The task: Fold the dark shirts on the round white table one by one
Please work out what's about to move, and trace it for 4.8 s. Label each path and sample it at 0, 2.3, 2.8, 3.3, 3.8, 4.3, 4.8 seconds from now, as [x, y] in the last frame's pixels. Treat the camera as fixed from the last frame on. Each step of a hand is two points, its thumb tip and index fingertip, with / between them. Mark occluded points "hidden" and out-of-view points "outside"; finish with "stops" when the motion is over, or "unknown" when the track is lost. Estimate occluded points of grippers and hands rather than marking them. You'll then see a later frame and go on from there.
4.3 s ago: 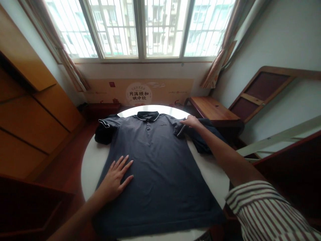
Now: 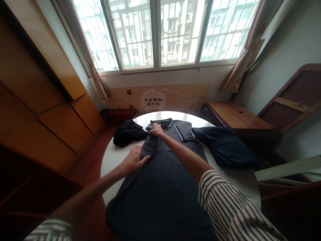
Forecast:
dark gray polo shirt: [165, 175] [190, 167] [186, 174] [185, 176] [184, 172] [183, 170] [176, 176]
left hand: [149, 156]/[146, 147] outside [167, 129]/[165, 129] [167, 122]/[165, 121] [179, 182]/[175, 174] [163, 222]/[173, 218] [158, 240]/[152, 240]

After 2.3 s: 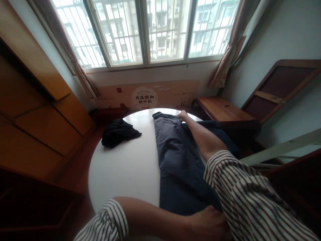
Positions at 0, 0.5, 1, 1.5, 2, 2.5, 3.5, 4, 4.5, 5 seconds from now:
dark gray polo shirt: [180, 161] [177, 168] [175, 170] [175, 166] [172, 164] [166, 171] stops
left hand: outside [157, 126]/[155, 126] [157, 119]/[155, 118] [169, 177]/[164, 169] [152, 217]/[161, 212] [147, 235]/[142, 235] outside [171, 129]/[172, 125] [172, 125]/[173, 122] [170, 124]/[172, 121]
right hand: [173, 107]/[174, 106] [196, 172]/[198, 169] [213, 202]/[208, 198] [212, 236]/[205, 208] [224, 227]/[209, 216] outside/[203, 229] outside [153, 160]/[152, 149] outside/[138, 233] [161, 144]/[161, 136]

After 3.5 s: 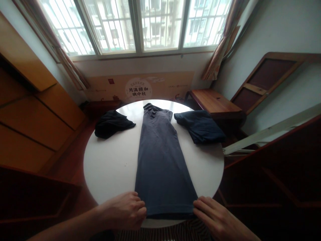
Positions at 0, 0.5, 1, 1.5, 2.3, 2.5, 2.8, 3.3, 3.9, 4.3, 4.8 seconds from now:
dark gray polo shirt: [161, 159] [160, 158] [160, 158] [160, 158] [160, 158] [160, 158] [160, 158] [158, 160] [160, 157] [162, 173] [160, 141]
left hand: [143, 216]/[139, 217] [164, 119]/[166, 116] [166, 116]/[166, 112] [164, 115]/[165, 112] [154, 162]/[156, 161] [141, 215]/[144, 201] [130, 213]/[137, 212] [126, 215]/[133, 208] [134, 195]/[143, 196] [127, 220]/[132, 214] [146, 117]/[145, 122]
right hand: [209, 216]/[193, 216] [147, 148]/[146, 138] [148, 215]/[133, 209] [155, 133]/[155, 126] [192, 220]/[180, 200] [199, 217]/[186, 206] [202, 215]/[187, 208] [206, 214]/[184, 206] [198, 202]/[184, 194] [217, 226]/[203, 220] [173, 118]/[171, 120]

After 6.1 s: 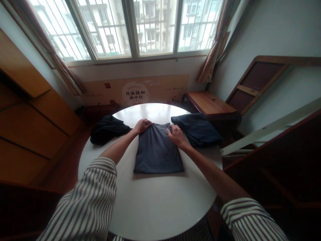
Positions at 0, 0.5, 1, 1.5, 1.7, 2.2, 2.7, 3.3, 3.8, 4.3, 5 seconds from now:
dark gray polo shirt: [159, 149] [158, 149] [157, 150] [158, 150] [158, 150] [157, 151] [157, 150] [157, 150] [156, 148] [156, 160] [156, 150]
left hand: [152, 124]/[152, 124] [152, 124]/[152, 125] [152, 125]/[152, 125] [161, 126]/[163, 125] [169, 126]/[168, 126] [169, 124]/[169, 123] [155, 132]/[158, 127] [151, 130]/[155, 126] [136, 174]/[141, 166] [131, 168]/[135, 168] [139, 143]/[138, 139]
right hand: [166, 131]/[167, 129] [173, 126]/[172, 125] [155, 151]/[153, 141] [171, 144]/[173, 145] [173, 145]/[173, 148] [175, 144]/[175, 148] [165, 142]/[164, 142] [145, 196]/[136, 175] [175, 173]/[167, 168] [186, 170]/[181, 168] [168, 136]/[167, 136]

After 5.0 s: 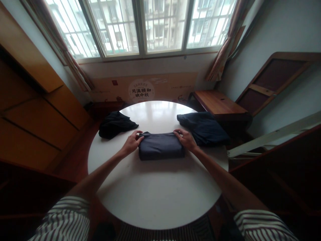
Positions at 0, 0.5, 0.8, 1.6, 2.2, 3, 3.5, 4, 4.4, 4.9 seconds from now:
dark gray polo shirt: [161, 146] [161, 147] [159, 148] [158, 145] [157, 162] [158, 163] [157, 152] [156, 147] stops
left hand: [145, 138]/[143, 134] [147, 136]/[148, 132] [152, 143]/[156, 139] [146, 151]/[151, 144] [151, 134]/[148, 139] [153, 141]/[154, 137] [159, 131]/[156, 136] [162, 137]/[163, 137] [163, 158]/[159, 156] [155, 156]/[155, 156]
right hand: [174, 132]/[173, 133] [169, 132]/[169, 130] [158, 152]/[160, 138] [168, 155]/[160, 145] [163, 157]/[162, 152] [171, 220]/[160, 187] [154, 176]/[147, 165] [163, 155]/[158, 157] [162, 127]/[163, 127] [158, 127]/[159, 125]

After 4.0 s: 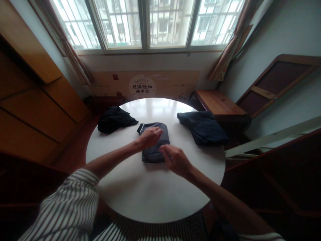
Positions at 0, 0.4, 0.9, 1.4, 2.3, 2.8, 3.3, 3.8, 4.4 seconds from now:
left hand: [161, 134]/[162, 134] [161, 154]/[158, 152] [154, 152]/[154, 152] [155, 152]/[154, 154] [160, 155]/[161, 147] [161, 154]/[162, 155] [157, 152]/[161, 151] [147, 142]/[153, 137] [152, 144]/[151, 140]
right hand: [162, 151]/[157, 153] [162, 124]/[163, 124] [158, 124]/[159, 122] [150, 124]/[152, 125] [156, 124]/[160, 124] [162, 125]/[163, 125] [158, 124]/[158, 124] [156, 128]/[157, 129] [165, 153]/[163, 156]

